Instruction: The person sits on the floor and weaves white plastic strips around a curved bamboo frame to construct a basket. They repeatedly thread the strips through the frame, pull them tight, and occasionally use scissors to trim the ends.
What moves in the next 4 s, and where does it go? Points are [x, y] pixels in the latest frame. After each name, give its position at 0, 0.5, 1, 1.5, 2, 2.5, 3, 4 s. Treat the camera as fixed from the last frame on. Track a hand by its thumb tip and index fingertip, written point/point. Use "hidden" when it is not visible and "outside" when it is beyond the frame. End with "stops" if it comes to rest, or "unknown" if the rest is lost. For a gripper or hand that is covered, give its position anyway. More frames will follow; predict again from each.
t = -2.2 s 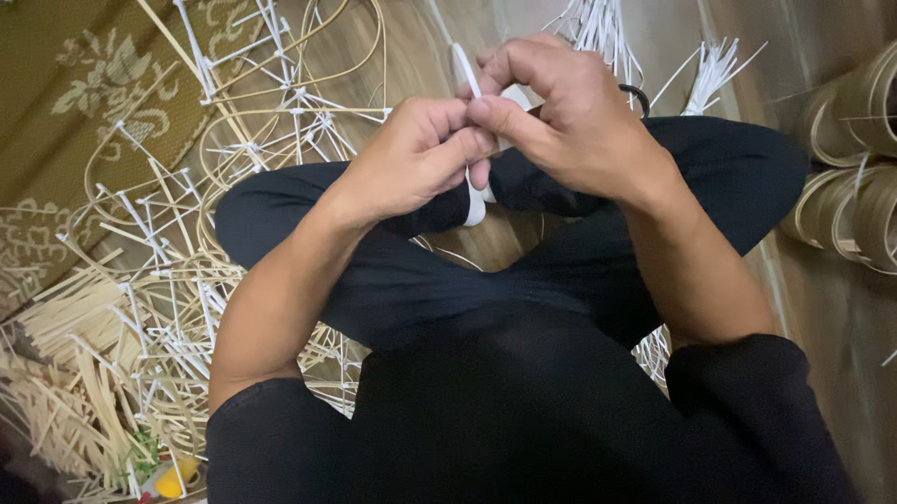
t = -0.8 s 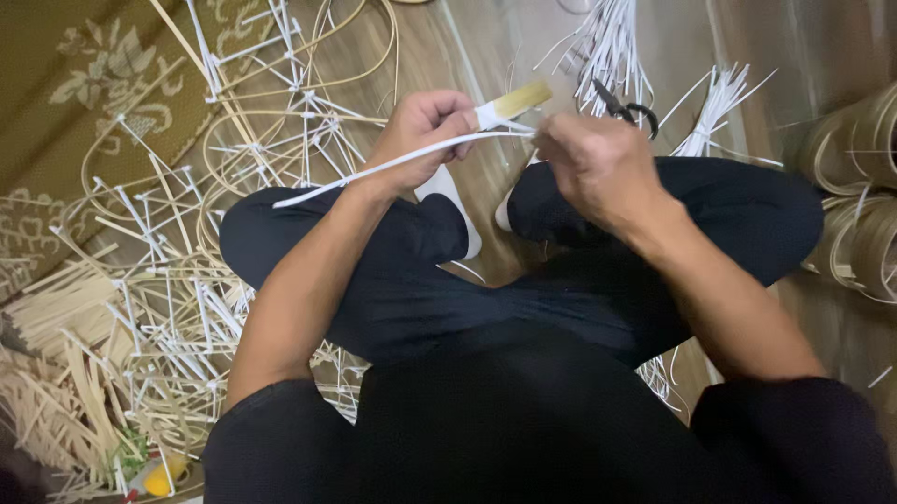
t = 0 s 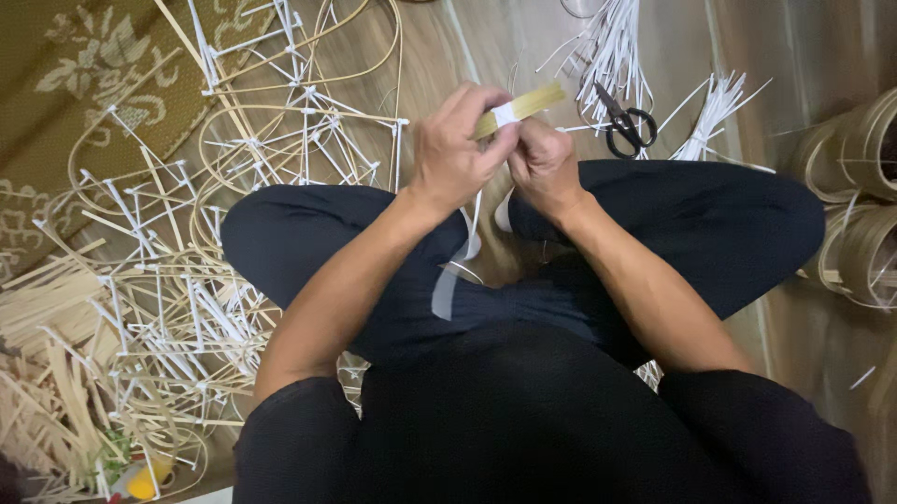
long white plastic strip: [476, 213] [567, 68] [509, 110] [501, 54] [671, 18] [584, 194] [521, 153] [603, 134]
left hand: [514, 123]/[505, 99] [514, 119]/[500, 93] [513, 123]/[501, 97] [512, 120]/[492, 82] [509, 122]/[505, 97] [513, 121]/[509, 90] [513, 127]/[510, 100] [498, 126]/[497, 136]
right hand: [506, 136]/[502, 128] [532, 55]/[532, 34] [516, 62]/[528, 47] [499, 74]/[500, 0] [497, 105]/[507, 52] [550, 77]/[549, 79] [536, 172]/[525, 167] [499, 172]/[489, 171]

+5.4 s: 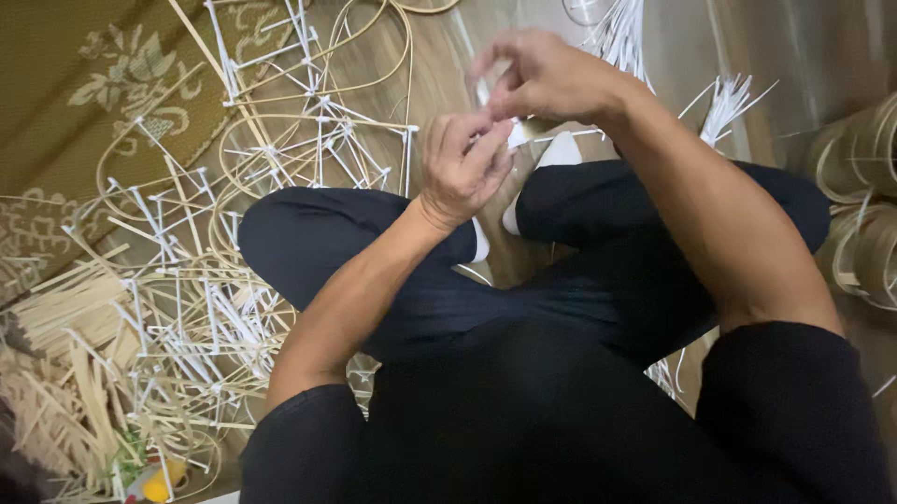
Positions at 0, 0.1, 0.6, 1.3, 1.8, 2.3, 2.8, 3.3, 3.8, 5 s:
curved bamboo frame with white rungs: [516, 134] [526, 130] [509, 121] [478, 78] [557, 107] [516, 76] [522, 74] [548, 122] [548, 128] [560, 130]
long white plastic strip: [485, 92] [496, 69] [526, 154] [586, 202] [565, 125] [530, 121] [566, 143] [706, 159] [678, 196] [657, 213]
left hand: [507, 151]/[507, 125] [508, 149]/[504, 124] [501, 134]/[492, 109] [536, 145]/[536, 116] [544, 124]/[530, 94] [507, 97]/[488, 66] [512, 91]/[495, 59] [546, 143]/[537, 107] stops
right hand: [491, 111]/[475, 76] [494, 87]/[484, 26] [540, 182]/[547, 104] [559, 147]/[564, 86] [580, 153]/[593, 91] [571, 175]/[579, 171] [576, 204]/[580, 188] [583, 140]/[592, 136] [597, 137]/[604, 132] [577, 166]/[601, 162]

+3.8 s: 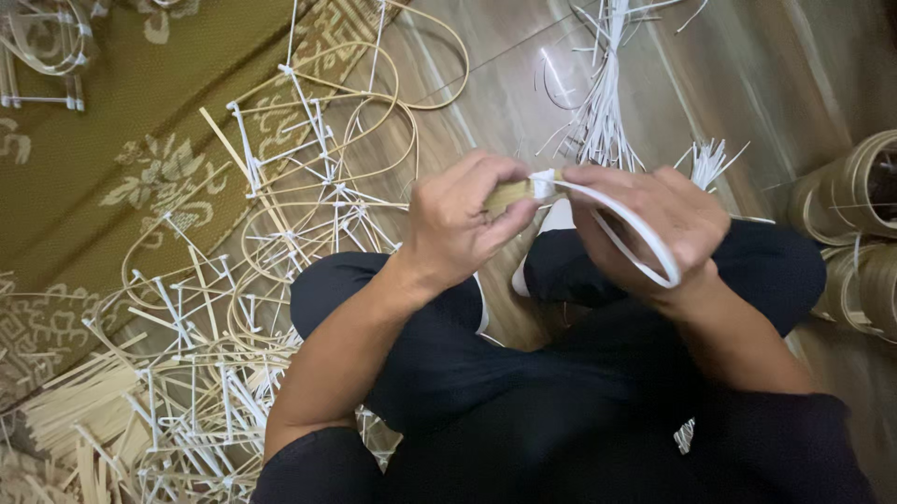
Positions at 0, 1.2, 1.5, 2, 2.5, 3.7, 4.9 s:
curved bamboo frame with white rungs: [533, 188] [543, 189] [542, 188] [545, 192] [543, 203] [546, 205] [517, 227]
long white plastic strip: [645, 231] [631, 247] [634, 240] [630, 246] [632, 251] [633, 268] [592, 262]
left hand: [535, 200]/[522, 177] [532, 202]/[522, 175] [534, 203]/[524, 176] [536, 206]/[527, 183] [536, 216]/[529, 193] [535, 219]/[528, 196] [506, 239]/[503, 218]
right hand: [573, 191]/[577, 187] [560, 215]/[577, 209] [562, 211]/[571, 206] [560, 213]/[573, 198] [559, 219]/[567, 204] [559, 229]/[588, 218] [529, 244]/[540, 229]

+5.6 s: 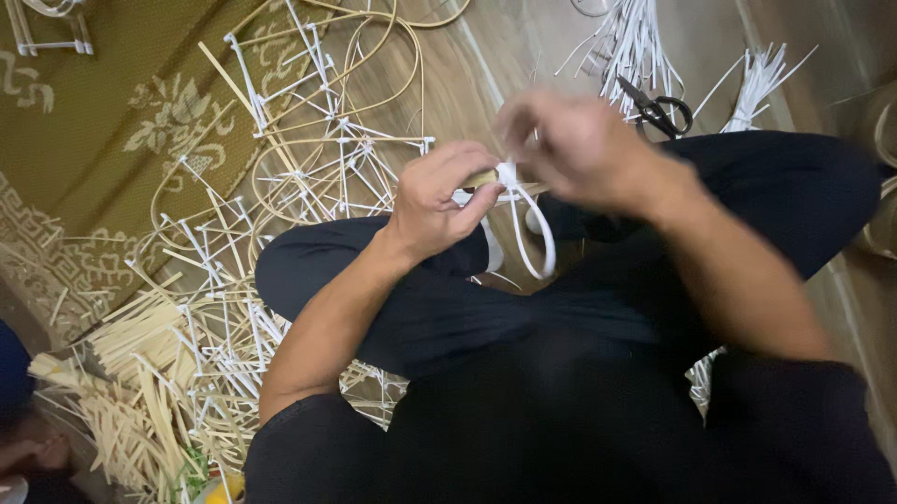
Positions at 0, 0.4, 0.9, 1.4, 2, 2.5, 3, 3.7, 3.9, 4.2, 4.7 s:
curved bamboo frame with white rungs: [502, 179] [511, 179] [509, 173] [495, 163] [494, 167] [506, 173] [508, 173] [508, 165] [515, 168] [520, 199] [494, 212]
long white plastic strip: [540, 238] [529, 83] [531, 93] [605, 209] [527, 253] [556, 158] [521, 134] [535, 252] [497, 284] [483, 336] [456, 346]
left hand: [499, 185]/[492, 164] [495, 182]/[492, 162] [497, 182]/[512, 165] [475, 168]/[486, 145] [489, 177]/[491, 148] [509, 185]/[504, 155] [514, 184]/[505, 154] [495, 180]/[502, 168] [501, 185]/[507, 176] [513, 215]/[516, 210] [488, 236]/[489, 223]
right hand: [527, 152]/[520, 124] [600, 94]/[613, 46] [514, 129]/[538, 71] [545, 177]/[563, 155] [513, 181]/[525, 188] [548, 172]/[555, 148] [517, 141]/[510, 104] [516, 217]/[564, 149] [530, 180]/[556, 112] [530, 206]/[542, 150] [506, 223]/[520, 189]

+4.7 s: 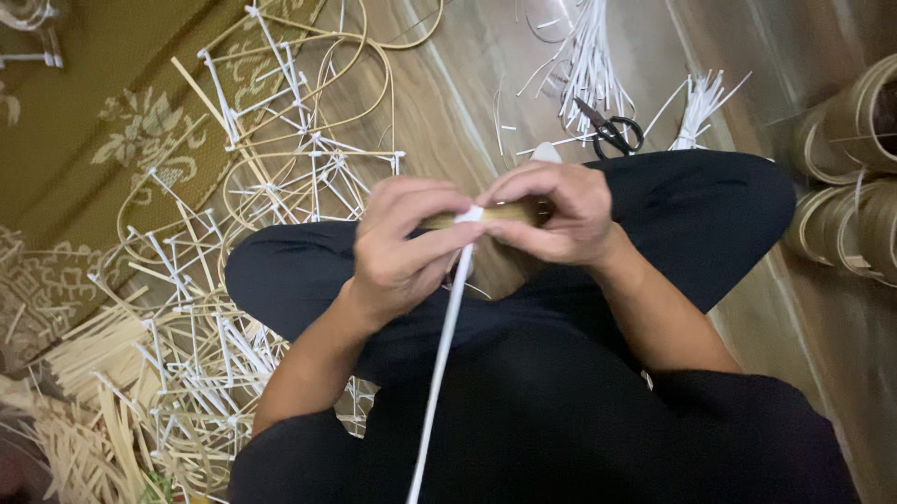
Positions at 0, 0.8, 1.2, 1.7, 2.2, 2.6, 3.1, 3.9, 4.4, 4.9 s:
curved bamboo frame with white rungs: [479, 216] [456, 194] [448, 188] [450, 189] [444, 191] [450, 191] [451, 195] [463, 189] stops
long white plastic strip: [444, 343] [447, 240] [433, 294] [438, 265] [419, 285] [418, 293] [418, 293] [406, 288] [397, 293] [401, 297]
left hand: [474, 238]/[475, 224] [456, 328]/[458, 325] [422, 271]/[429, 256] [430, 315]/[438, 314] [433, 247]/[421, 249] [429, 250]/[424, 239] [424, 258]/[418, 246] [411, 256]/[403, 253] [406, 264]/[397, 259] [407, 267]/[397, 261]
right hand: [491, 227]/[504, 194] [476, 208]/[489, 181] [464, 217]/[475, 197] [468, 214]/[479, 196] [455, 224]/[466, 201] [454, 227]/[465, 205] [446, 230]/[454, 208] [428, 245]/[430, 223] [426, 246]/[427, 222] [425, 249]/[425, 231]

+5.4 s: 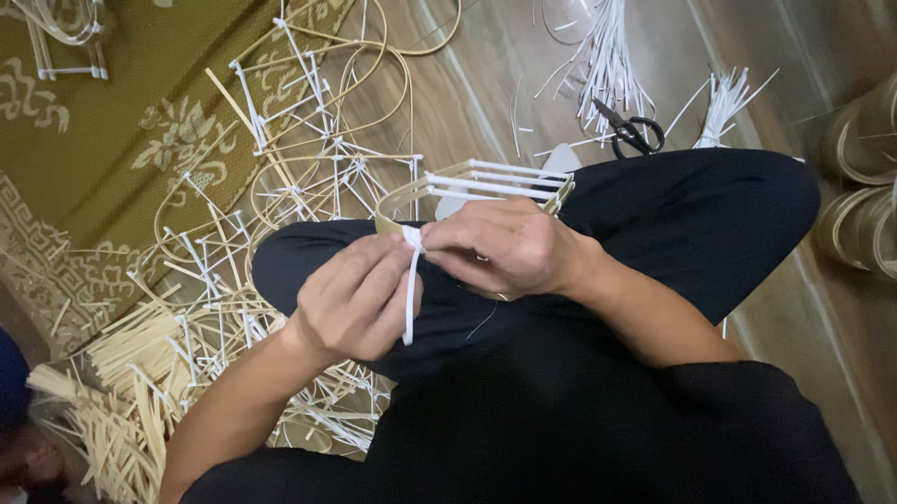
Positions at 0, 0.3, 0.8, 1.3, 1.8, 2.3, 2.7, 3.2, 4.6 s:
curved bamboo frame with white rungs: [469, 195] [466, 192] [470, 219] [471, 212] [469, 225] [482, 223] [496, 146] [493, 108] [502, 112]
long white plastic strip: [411, 294] [409, 293] [443, 300] [449, 245] [405, 303] [422, 291] [441, 233] [488, 195] [499, 169]
left hand: [415, 267]/[404, 262] [415, 266]/[407, 260] [421, 236]/[425, 230] [426, 232]/[432, 197] [388, 261]/[423, 243] [458, 255]/[455, 228] [466, 158]/[456, 147] [482, 154]/[484, 124] [483, 143]/[482, 137]
right hand: [432, 251]/[430, 233] [429, 253]/[431, 237] [466, 281]/[465, 272] [481, 260]/[486, 255] [493, 266]/[513, 228] [502, 241]/[517, 164] [488, 140]/[509, 69] [498, 161]/[506, 128] [495, 152]/[507, 125]

